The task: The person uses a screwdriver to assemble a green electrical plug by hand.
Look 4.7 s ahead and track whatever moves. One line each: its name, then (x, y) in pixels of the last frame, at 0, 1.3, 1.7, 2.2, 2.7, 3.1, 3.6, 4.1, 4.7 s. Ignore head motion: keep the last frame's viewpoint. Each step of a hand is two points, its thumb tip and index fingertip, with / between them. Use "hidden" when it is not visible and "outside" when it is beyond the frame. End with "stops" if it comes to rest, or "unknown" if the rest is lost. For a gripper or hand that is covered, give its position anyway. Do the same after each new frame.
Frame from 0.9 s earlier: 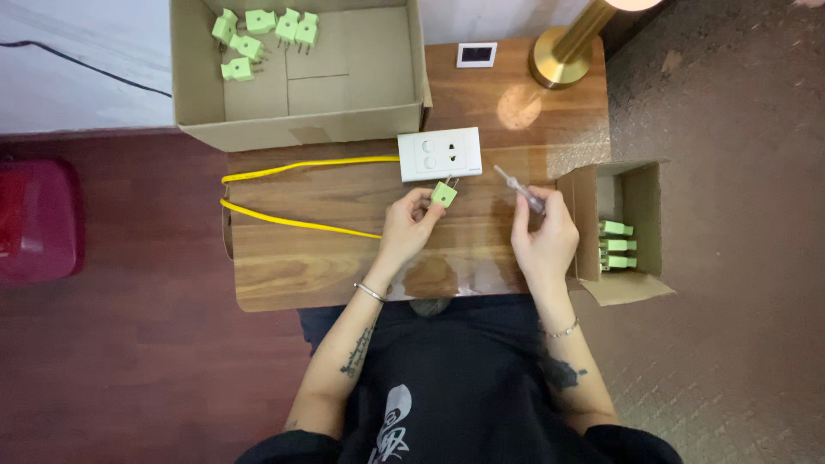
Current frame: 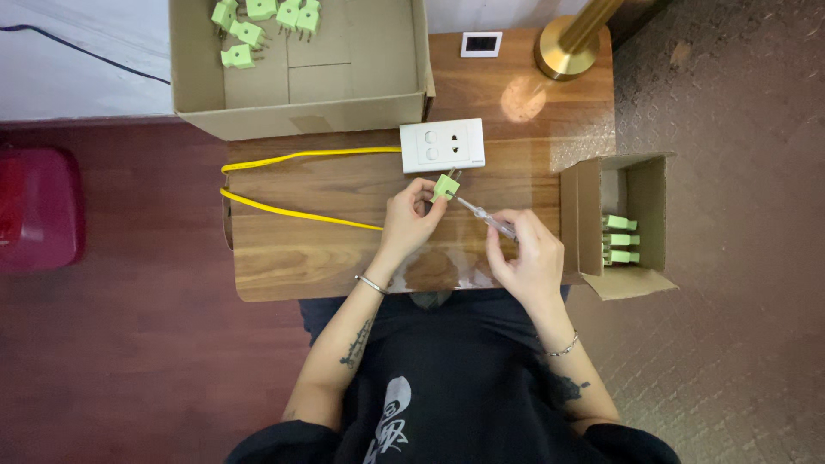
right hand: (492, 230)/(493, 220) (488, 221)/(494, 203) (487, 216)/(494, 196) (490, 218)/(495, 197) (487, 221)/(494, 209) (484, 212)/(494, 195) (488, 216)/(490, 201) (487, 222)/(489, 216) (487, 222)/(488, 214)

